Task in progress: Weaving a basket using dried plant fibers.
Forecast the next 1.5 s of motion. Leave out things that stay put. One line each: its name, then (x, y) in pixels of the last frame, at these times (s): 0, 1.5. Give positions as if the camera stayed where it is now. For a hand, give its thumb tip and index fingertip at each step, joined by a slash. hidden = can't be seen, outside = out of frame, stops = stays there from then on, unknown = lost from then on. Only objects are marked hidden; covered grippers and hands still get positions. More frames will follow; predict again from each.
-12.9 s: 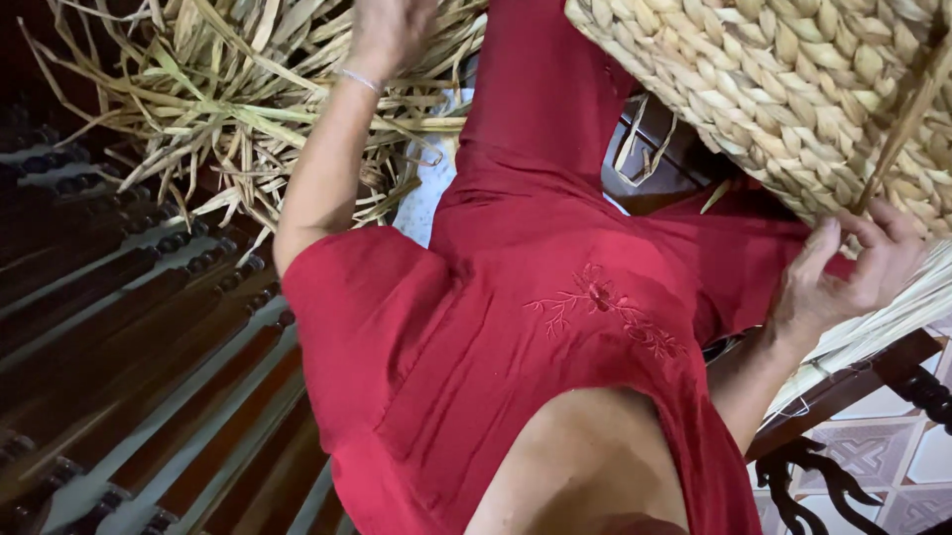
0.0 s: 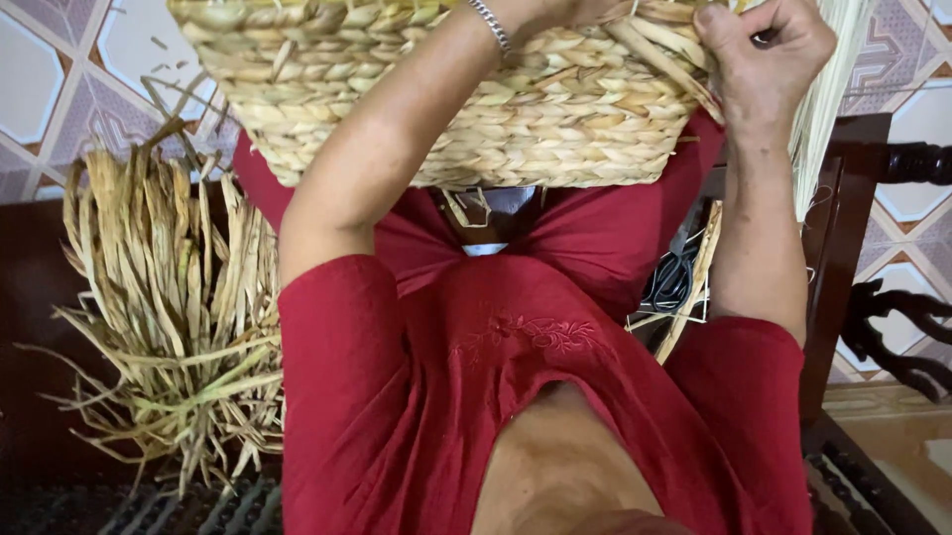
woven basket: (454, 89) (479, 127)
left hand: outside/(615, 17) (295, 214)/(299, 204)
right hand: (714, 20)/(731, 39) (729, 42)/(738, 38)

